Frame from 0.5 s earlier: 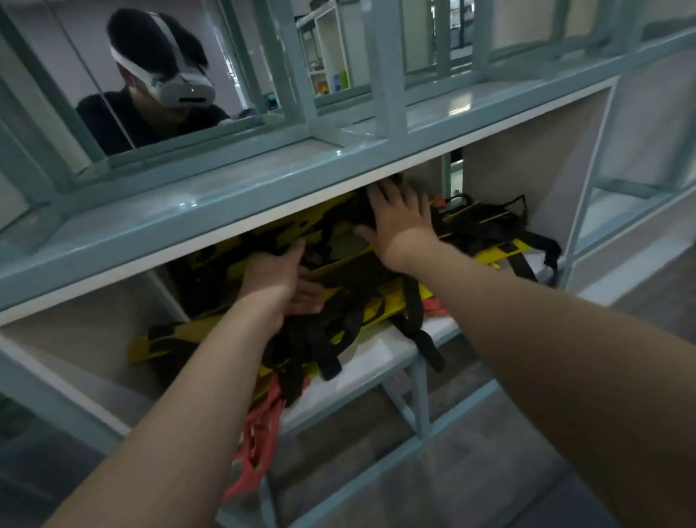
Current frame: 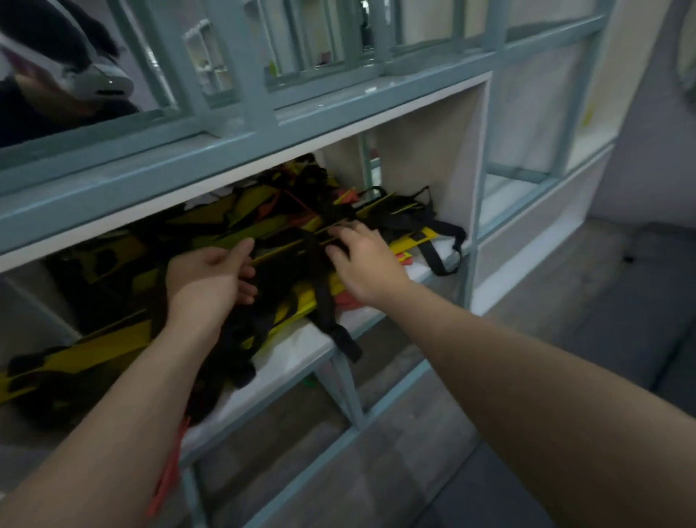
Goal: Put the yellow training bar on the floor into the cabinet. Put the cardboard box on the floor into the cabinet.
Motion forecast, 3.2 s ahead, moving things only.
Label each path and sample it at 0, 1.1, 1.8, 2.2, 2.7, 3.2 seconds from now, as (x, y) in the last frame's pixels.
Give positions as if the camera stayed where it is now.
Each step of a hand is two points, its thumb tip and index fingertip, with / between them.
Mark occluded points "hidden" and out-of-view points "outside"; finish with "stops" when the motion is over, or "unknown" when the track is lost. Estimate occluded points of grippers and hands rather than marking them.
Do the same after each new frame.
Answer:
yellow training bars with black straps: (272, 288) hidden (351, 224) stops
open black cardboard box: hidden outside outside (624, 147) (527, 124) (513, 137)
left hand: (259, 242)/(262, 265) outside outside (595, 131)/(610, 139) (501, 118)/(517, 125) (485, 112)/(488, 135)
right hand: (341, 246)/(339, 232) outside outside (652, 118)/(650, 128) (549, 93)/(549, 103) (540, 100)/(531, 126)

